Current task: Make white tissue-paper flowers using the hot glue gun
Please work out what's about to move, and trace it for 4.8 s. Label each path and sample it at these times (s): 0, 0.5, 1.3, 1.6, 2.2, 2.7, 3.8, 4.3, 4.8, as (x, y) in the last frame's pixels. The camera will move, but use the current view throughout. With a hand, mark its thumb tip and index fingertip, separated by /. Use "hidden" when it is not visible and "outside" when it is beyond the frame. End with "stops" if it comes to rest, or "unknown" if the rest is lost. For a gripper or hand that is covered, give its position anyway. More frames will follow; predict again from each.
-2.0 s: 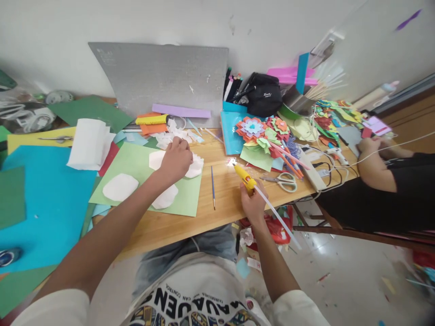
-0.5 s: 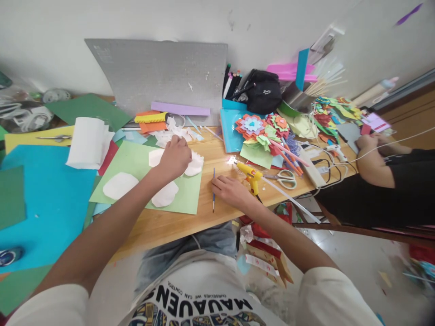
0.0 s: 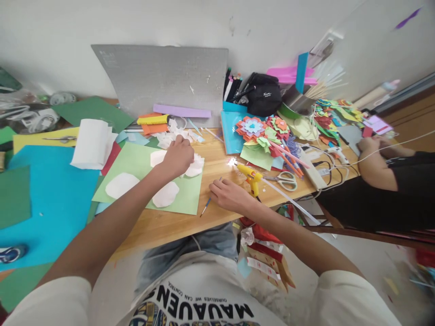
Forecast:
thin blue stick tool: (209, 201) (222, 172) (208, 169) (207, 168) (208, 164) (208, 164) (209, 165) (210, 165) (214, 179)
left hand: (192, 157)/(190, 159) (190, 158)/(188, 160) (191, 157)/(189, 159) (191, 156)/(191, 158) (189, 209)/(190, 207) (200, 222)/(198, 205) (199, 222)/(198, 205) (198, 221)/(199, 206) (189, 193)/(193, 181)
right hand: (214, 195)/(214, 196) (220, 181)/(218, 180) (205, 169)/(200, 167) (205, 168)/(201, 167) (205, 166)/(202, 165) (205, 164)/(202, 164) (205, 165)/(202, 165) (206, 166)/(203, 165) (216, 185)/(208, 175)

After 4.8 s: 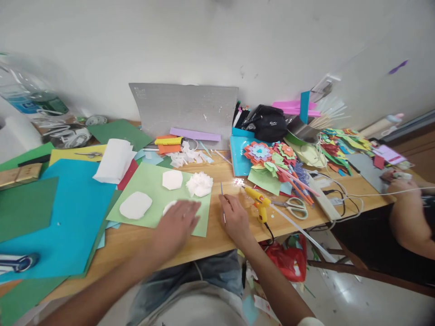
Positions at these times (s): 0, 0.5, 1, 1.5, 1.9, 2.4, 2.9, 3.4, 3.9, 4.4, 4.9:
thin blue stick tool: (223, 201) (221, 206) (221, 206) (221, 206) (221, 206) (236, 206) (225, 200) (219, 195) (217, 189) (211, 174) (218, 178)
small white tissue petal: hidden hidden hidden hidden (211, 150) (202, 180) (205, 182) (204, 182) hidden hidden hidden
left hand: (199, 214)/(203, 202) (208, 154)/(210, 155) (208, 157)/(209, 159) (208, 156)/(211, 158) (207, 148)/(210, 151) (201, 180)/(200, 181) (202, 181)/(203, 182) (203, 181)/(204, 181) (194, 191)/(196, 186) (189, 204)/(190, 198) (189, 203)/(189, 199)
right hand: (225, 208)/(217, 197) (222, 210)/(215, 201) (221, 209)/(215, 200) (221, 210)/(216, 201) (221, 209)/(216, 201) (232, 203)/(227, 199) (221, 198)/(217, 198) (216, 195)/(212, 194) (214, 188)/(209, 187) (204, 175)/(205, 179) (212, 176)/(211, 180)

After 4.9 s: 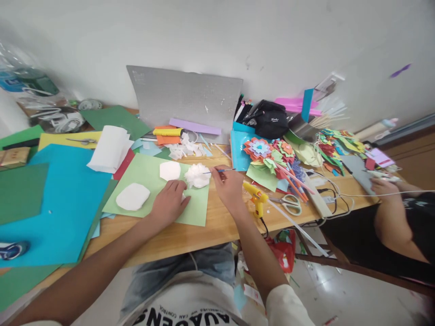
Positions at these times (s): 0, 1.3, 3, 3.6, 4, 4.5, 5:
thin blue stick tool: (217, 171) (223, 195) (218, 217) stops
small white tissue piece: hidden hidden hidden hidden (200, 149) (197, 170) (192, 180)
left hand: (187, 196)/(187, 191) (190, 199)/(188, 190) outside (179, 272)/(197, 259) (177, 208)/(185, 203) (195, 165)/(198, 170) (193, 177)/(191, 172)
right hand: (212, 168)/(210, 173) (225, 198)/(217, 189) unknown

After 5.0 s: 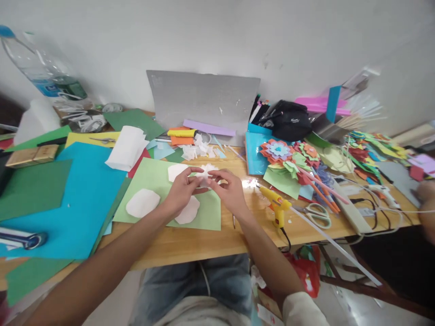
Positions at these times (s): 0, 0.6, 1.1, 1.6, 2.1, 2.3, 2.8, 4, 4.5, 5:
left hand: (207, 176)/(204, 172) (210, 181)/(205, 178) (208, 186)/(204, 177) (206, 184)/(205, 180) (205, 181)/(204, 179) (204, 180)/(203, 178) (204, 180)/(203, 177) (207, 183)/(207, 179) (208, 186)/(205, 175) (207, 186)/(206, 182)
right hand: (208, 180)/(208, 174) (210, 181)/(209, 177) (211, 180)/(211, 175) (210, 183)/(209, 176) (211, 186)/(205, 186) (211, 187)/(202, 187) (210, 184)/(207, 182) (207, 188)/(211, 194) (208, 188)/(209, 187) (210, 185)/(209, 180)

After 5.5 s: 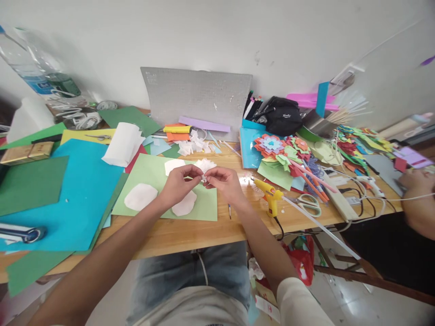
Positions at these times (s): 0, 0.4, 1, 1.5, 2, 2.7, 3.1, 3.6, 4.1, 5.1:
small white tissue piece: (204, 178) (203, 178) (206, 177) (175, 143) (176, 147) (165, 154) (161, 157) (161, 158) (159, 155) (201, 170)
left hand: (202, 177)/(203, 176) (200, 177)/(204, 177) (205, 176)/(204, 180) (176, 146)/(179, 144) (178, 150)/(179, 150) (174, 152)/(174, 153) (170, 153)/(170, 154) (171, 155)/(170, 156) (170, 151)/(170, 152) (202, 170)/(199, 170)
right hand: (206, 177)/(206, 177) (207, 174)/(205, 175) (207, 175)/(206, 178) (224, 156)/(221, 159) (231, 156)/(226, 163) (227, 159)/(222, 158) (224, 165)/(222, 167) (225, 167)/(219, 162) (230, 166)/(220, 159) (203, 168)/(202, 171)

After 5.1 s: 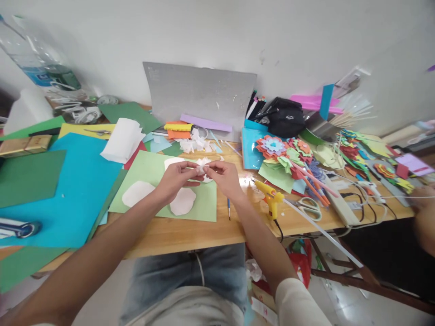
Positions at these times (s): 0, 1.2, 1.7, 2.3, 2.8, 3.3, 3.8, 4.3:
left hand: (203, 169)/(200, 170) (197, 168)/(192, 163) (200, 171)/(197, 165) (197, 168)/(196, 166) (203, 177)/(198, 167) (201, 172)/(198, 171) (201, 169)/(200, 174) (201, 171)/(201, 175)
right hand: (204, 168)/(203, 170) (206, 170)/(202, 167) (201, 174)/(203, 177) (199, 176)/(202, 179) (201, 176)/(201, 175) (201, 173)/(201, 172) (201, 170)/(203, 173) (201, 170)/(203, 175)

